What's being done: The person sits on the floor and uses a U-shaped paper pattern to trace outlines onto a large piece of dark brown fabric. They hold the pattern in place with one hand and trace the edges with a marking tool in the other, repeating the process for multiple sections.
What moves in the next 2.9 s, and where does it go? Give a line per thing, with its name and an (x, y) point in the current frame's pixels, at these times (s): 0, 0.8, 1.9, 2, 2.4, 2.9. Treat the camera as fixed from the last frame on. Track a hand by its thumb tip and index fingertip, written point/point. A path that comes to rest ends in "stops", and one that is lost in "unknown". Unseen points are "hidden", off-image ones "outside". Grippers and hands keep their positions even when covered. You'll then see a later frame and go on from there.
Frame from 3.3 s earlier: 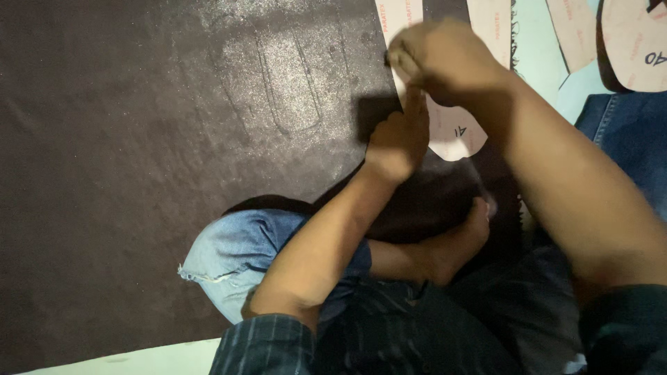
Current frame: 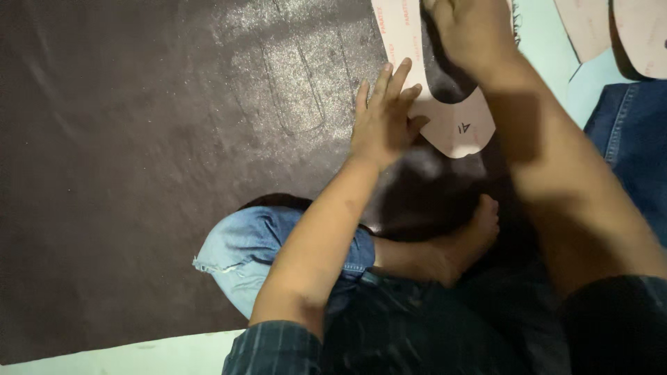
small thin marking tool: hidden (458, 111) (468, 102) (469, 101) (472, 98) (476, 91)
left hand: (426, 121)/(417, 85) (431, 130)/(411, 70) stops
right hand: (438, 8)/(437, 11) (460, 107)/(461, 108) outside unknown

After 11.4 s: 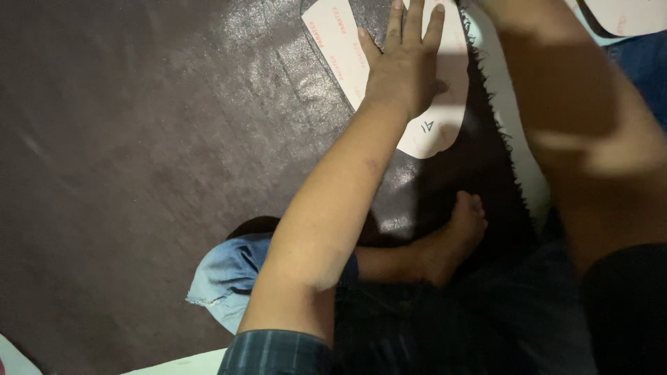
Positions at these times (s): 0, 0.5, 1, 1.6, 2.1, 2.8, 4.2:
U-shaped pink paper pattern marked 41: (436, 110) (435, 111) (436, 108) (439, 108) (443, 108) (443, 108) (412, 116)
small thin marking tool: hidden hidden hidden (477, 69) (472, 85) (466, 115) (432, 158)
left hand: (442, 89)/(438, 5) (444, 89)/(439, 5) (441, 90)/(439, 6) (437, 83)/(442, 44) (436, 121)/(443, 39) (436, 117)/(444, 81) (397, 162)/(423, 138)

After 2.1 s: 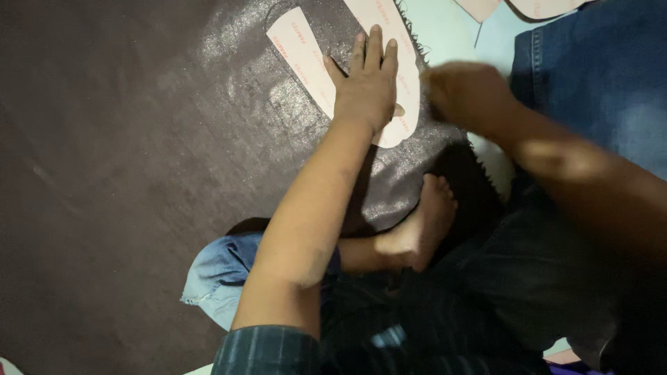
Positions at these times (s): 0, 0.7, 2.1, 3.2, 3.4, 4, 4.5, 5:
U-shaped pink paper pattern marked 41: (400, 100) (401, 101) (373, 110) (375, 109) (375, 108) (375, 108) (374, 110) (372, 98)
small thin marking tool: (424, 77) (424, 105) (397, 147) (399, 142) (380, 140) (394, 141) (407, 139) (370, 140)
left hand: (396, 113)/(391, 39) (396, 109)/(398, 77) (366, 154)/(387, 130) (346, 153)/(366, 132) (341, 151)/(361, 127) (339, 151)/(360, 127) (348, 148)/(361, 128) (396, 171)/(394, 163)
right hand: (426, 88)/(427, 81) (430, 115)/(424, 109) (405, 149)/(401, 140) (401, 144)/(395, 136) (389, 146)/(379, 137) (395, 143)/(390, 138) (407, 139)/(405, 135) (371, 138)/(368, 132)

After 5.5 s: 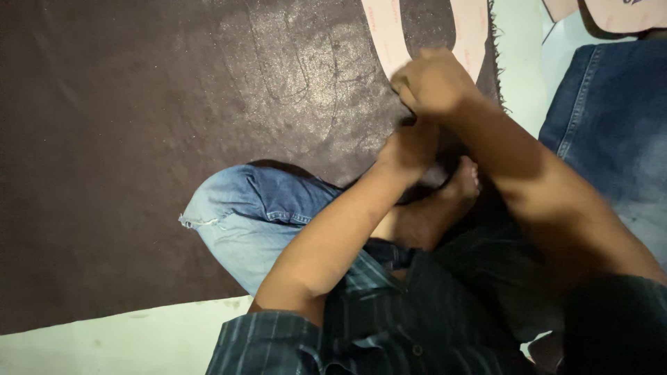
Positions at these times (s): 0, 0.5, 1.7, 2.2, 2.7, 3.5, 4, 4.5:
U-shaped pink paper pattern marked 41: (400, 60) (396, 48) (430, 80) (432, 77) (430, 76) (431, 79) (430, 73) (260, 98)
small thin marking tool: (398, 89) (392, 76) hidden hidden hidden (480, 79) (458, 97) (490, 77)
left hand: (427, 142)/(429, 128) (424, 139)/(428, 117) (434, 135)/(426, 112) (432, 131)/(425, 111) (432, 127)/(424, 105) (415, 95)/(393, 76) (405, 79)/(404, 90) (236, 109)/(241, 115)
right hand: (404, 90)/(404, 92) (393, 70)/(397, 80) unknown

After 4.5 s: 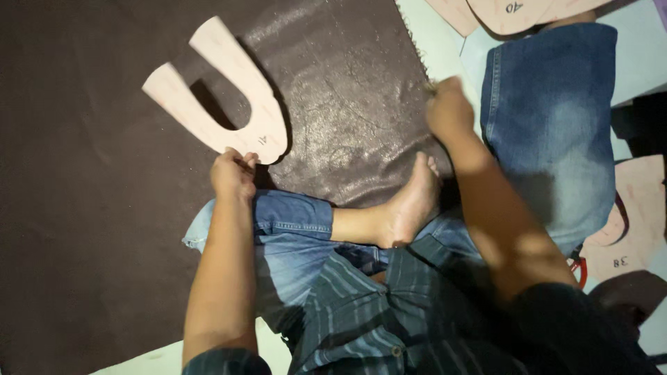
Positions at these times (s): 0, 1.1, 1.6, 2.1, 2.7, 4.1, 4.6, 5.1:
U-shaped pink paper pattern marked 41: (249, 136) (247, 133) (355, 175) (342, 150) (363, 139) (284, 229) (234, 236) (196, 241)
left hand: (230, 148)/(235, 152) (214, 147)/(231, 142) (316, 151)/(320, 160) (227, 145)/(226, 134) (145, 368)/outside (161, 372)/outside unknown
right hand: (436, 99)/(432, 92) (432, 91)/(442, 89) (435, 96)/(420, 110) (432, 110)/(430, 107) (423, 40)/(421, 40) (296, 153)/(312, 159) unknown

